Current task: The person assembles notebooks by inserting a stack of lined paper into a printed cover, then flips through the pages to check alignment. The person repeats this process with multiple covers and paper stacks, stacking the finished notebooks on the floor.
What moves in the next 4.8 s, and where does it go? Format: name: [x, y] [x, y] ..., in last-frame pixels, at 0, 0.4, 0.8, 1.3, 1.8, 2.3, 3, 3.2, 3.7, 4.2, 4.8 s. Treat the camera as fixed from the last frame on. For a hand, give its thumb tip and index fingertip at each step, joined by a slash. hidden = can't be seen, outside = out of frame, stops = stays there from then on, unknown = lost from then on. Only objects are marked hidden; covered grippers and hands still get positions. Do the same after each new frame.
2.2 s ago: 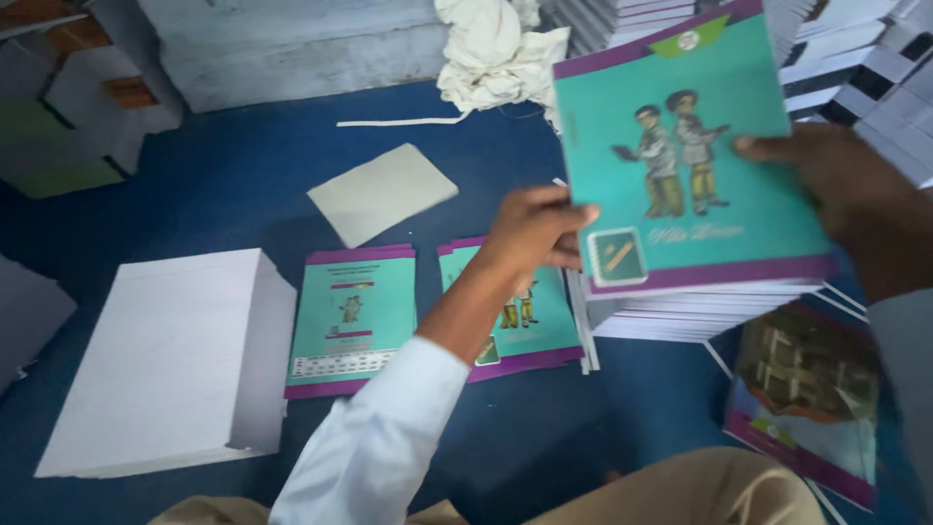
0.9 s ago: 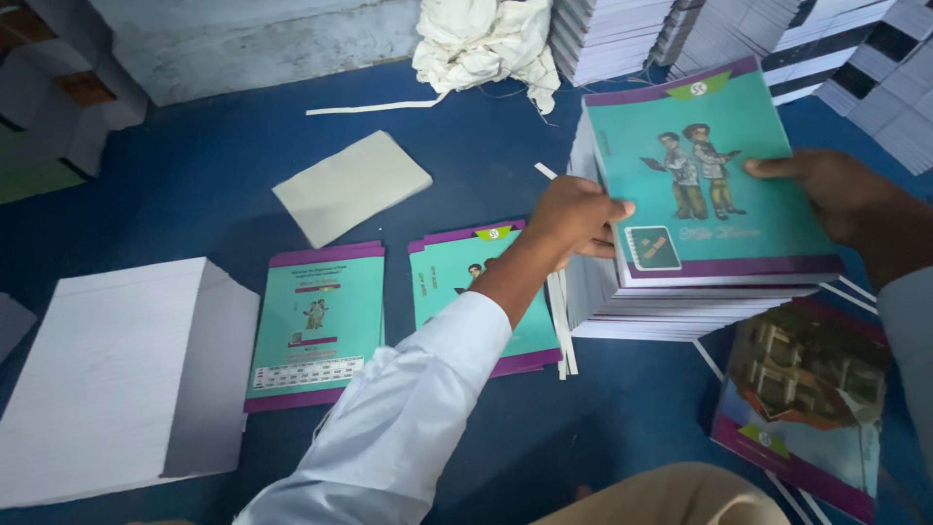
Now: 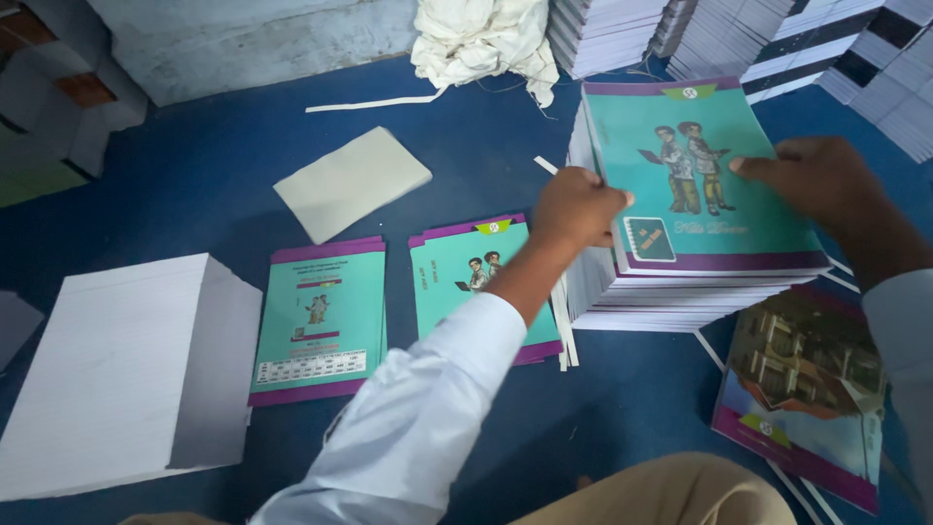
teal and purple notebook: [697, 175] [699, 173] [696, 174] [693, 174] [697, 175] [663, 155] stops
left hand: [628, 198]/[614, 206] [627, 194]/[616, 211] [622, 195]/[604, 202] [653, 174]/[633, 180] [673, 166]/[634, 177] [549, 208]/[509, 206] [415, 328]/[392, 304] [404, 353]/[395, 333] [351, 326]/[346, 315] [243, 320]/[194, 325] [248, 336]/[206, 324]
right hand: [734, 169]/[763, 175] [738, 169]/[769, 179] [736, 167]/[759, 180] [778, 113]/[775, 171] [773, 112]/[775, 164] [778, 87]/[794, 89] [493, 303]/[496, 287] [487, 343]/[492, 321] [488, 350]/[493, 326] [487, 349]/[489, 328] [492, 357]/[493, 342]

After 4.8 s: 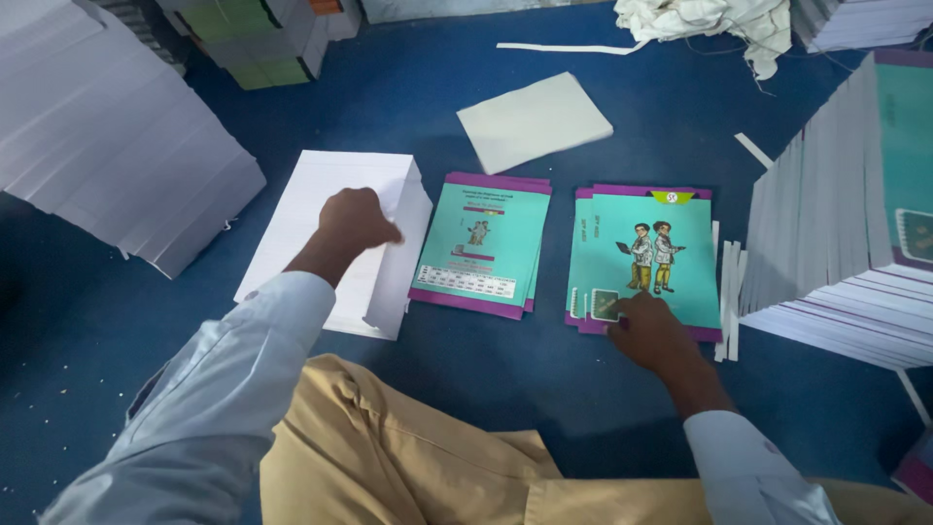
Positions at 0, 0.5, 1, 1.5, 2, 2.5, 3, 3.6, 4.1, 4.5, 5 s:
left hand: [405, 242]/[374, 223] [402, 246]/[366, 216] [404, 246]/[368, 218] [399, 251]/[365, 217] [397, 252]/[369, 224] [392, 252]/[367, 227] [391, 235]/[359, 230] [405, 234]/[372, 222] [416, 229]/[382, 225] [421, 225]/[390, 235] [380, 206]/[385, 208]
right hand: [611, 330]/[615, 317] [605, 329]/[609, 313] [604, 332]/[607, 315] [603, 330]/[614, 319] [602, 331]/[612, 316] [602, 333]/[608, 312] [605, 331]/[614, 319] [488, 226]/[476, 240] [414, 187]/[412, 217] [403, 175]/[397, 218] [405, 231]/[411, 224]

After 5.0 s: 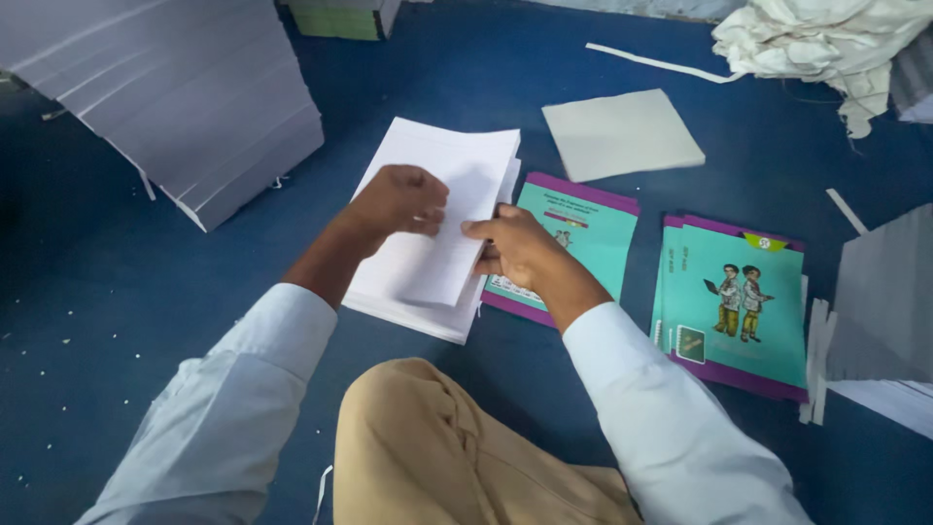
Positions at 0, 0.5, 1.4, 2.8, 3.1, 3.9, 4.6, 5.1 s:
bundle of lined paper: [433, 211] [452, 182] [638, 257] [583, 288] [578, 297] [574, 304] [562, 303] [558, 303]
teal front cover with two boys: [742, 305] [742, 305] [742, 305] [742, 305] [734, 304] [675, 287] [637, 305] [626, 305]
left hand: [448, 193]/[446, 194] [357, 132]/[357, 125] [591, 238]/[580, 244] [552, 289]/[538, 264] [553, 294]/[540, 273] [558, 292]/[540, 275] [562, 293]/[547, 275] [536, 262]/[542, 272]
right hand: [464, 223]/[465, 215] [502, 202]/[502, 192] [705, 287]/[680, 261] [668, 390]/[678, 331] [682, 383]/[681, 345] [626, 344]/[635, 340] [588, 345]/[611, 303] [583, 350]/[590, 305]

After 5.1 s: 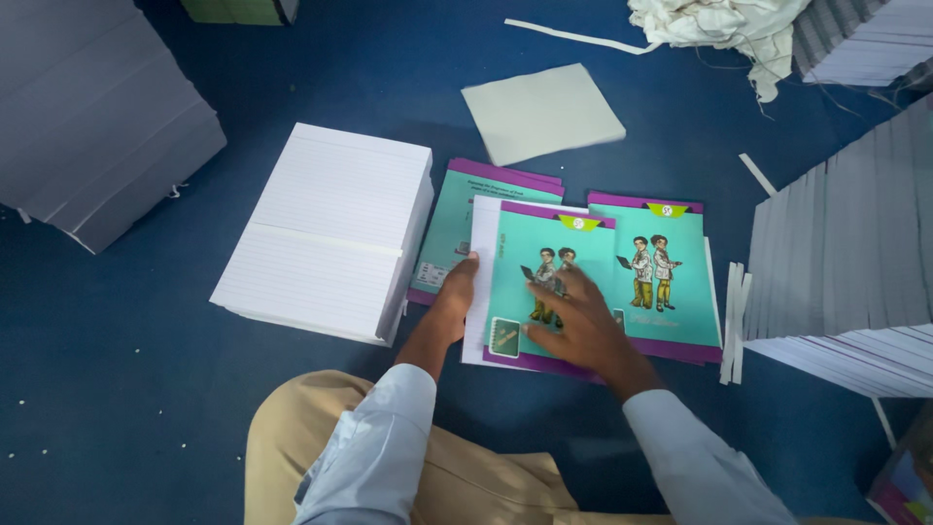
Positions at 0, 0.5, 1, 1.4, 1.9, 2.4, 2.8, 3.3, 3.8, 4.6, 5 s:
bundle of lined paper: [503, 289] [529, 292] [528, 292] [529, 292] [530, 288] hidden hidden hidden hidden hidden hidden
teal front cover with two boys: [551, 289] [534, 283] [530, 283] [530, 283] [531, 280] [574, 271] [591, 279] [604, 278] [634, 274] [653, 275] [658, 274]
teal back cover with table: [459, 227] [459, 227] [459, 227] [459, 227] [459, 227] [459, 227] [459, 227] [459, 227] [459, 227] [492, 242] [493, 226]
left hand: [476, 249]/[486, 259] [475, 251]/[494, 260] [473, 252]/[488, 263] [472, 251]/[492, 265] [508, 275]/[504, 255] [531, 271]/[526, 242] [544, 275]/[544, 248] [551, 275]/[546, 243] [564, 303]/[558, 279] [524, 330]/[507, 286] [512, 279]/[509, 272]
right hand: [528, 333]/[532, 288] [517, 327]/[516, 279] [514, 325]/[513, 278] [513, 326]/[514, 278] [513, 328]/[510, 276] [605, 280]/[617, 277] [614, 309]/[607, 293] [617, 307]/[610, 286] [637, 306]/[643, 290] [658, 306]/[659, 292] [663, 302]/[663, 295]

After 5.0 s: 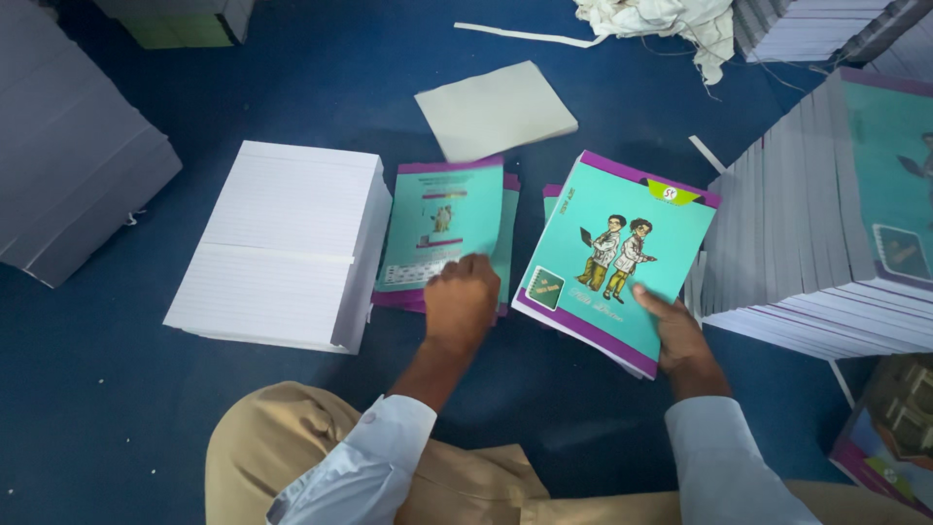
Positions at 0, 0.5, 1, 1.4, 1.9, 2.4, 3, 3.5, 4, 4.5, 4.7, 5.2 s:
teal front cover with two boys: [618, 260] [625, 255] [615, 258] [585, 280] [576, 291] [561, 296] [553, 299] [551, 300] [548, 298] [546, 276] stops
teal back cover with table: [443, 226] [508, 178] [517, 258] [520, 278] [526, 289] [532, 293] hidden hidden hidden hidden hidden hidden
left hand: [483, 278]/[480, 271] [436, 222]/[439, 213] [471, 296]/[465, 275] [482, 288]/[477, 301] [488, 289]/[487, 284] [481, 272]/[490, 268] [500, 279]/[498, 275] [507, 284]/[499, 273] [507, 283]/[496, 269] [502, 270]/[496, 250] [498, 266]/[492, 248] [492, 267]/[488, 256]
right hand: [634, 287]/[636, 281] [637, 286]/[638, 267] [631, 291]/[634, 275] [606, 302]/[612, 290] [599, 310]/[607, 299] [588, 312]/[590, 300] [584, 313]/[582, 304] [580, 315]/[582, 302] [577, 313]/[581, 303] [575, 295]/[599, 278] [580, 292]/[611, 268] [577, 296]/[582, 277]

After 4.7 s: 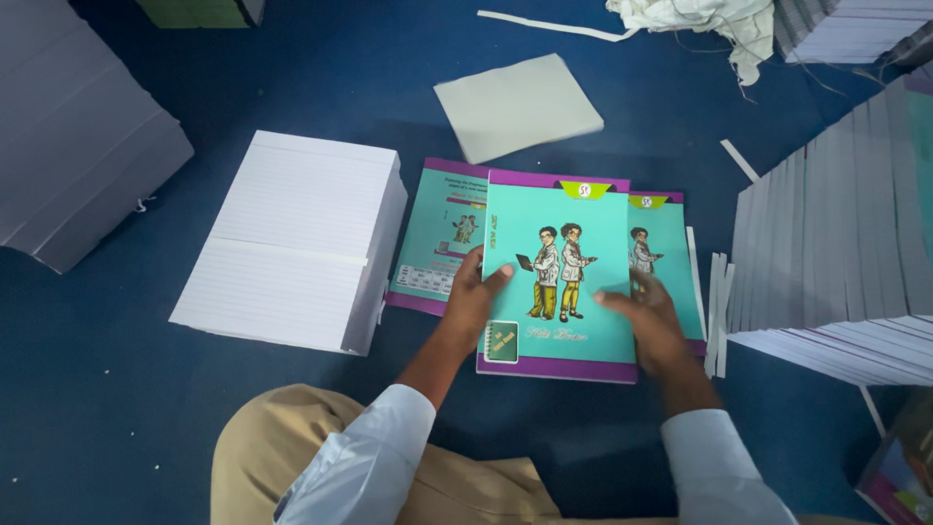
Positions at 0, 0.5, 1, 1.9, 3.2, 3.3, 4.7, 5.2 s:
teal front cover with two boys: [557, 274] [553, 278] [553, 280] [550, 280] [562, 296] [562, 298] [568, 307] [561, 300]
clear plastic sheet: [518, 108] [518, 108] [518, 108] [518, 108] [518, 108] [518, 108] [514, 102] [549, 160]
left hand: [511, 267]/[506, 247] [506, 267]/[501, 255] [522, 285]/[516, 267] [514, 290]/[510, 267] [532, 301]/[528, 285] [531, 304]/[527, 289] [537, 311]/[535, 290] [531, 303]/[528, 288]
right hand: [596, 297]/[628, 273] [591, 301]/[597, 280] [592, 301]/[596, 280] [599, 295]/[617, 283] [535, 167]/[564, 138] [529, 168]/[560, 137] [520, 138]/[544, 118] [589, 183]/[591, 158]

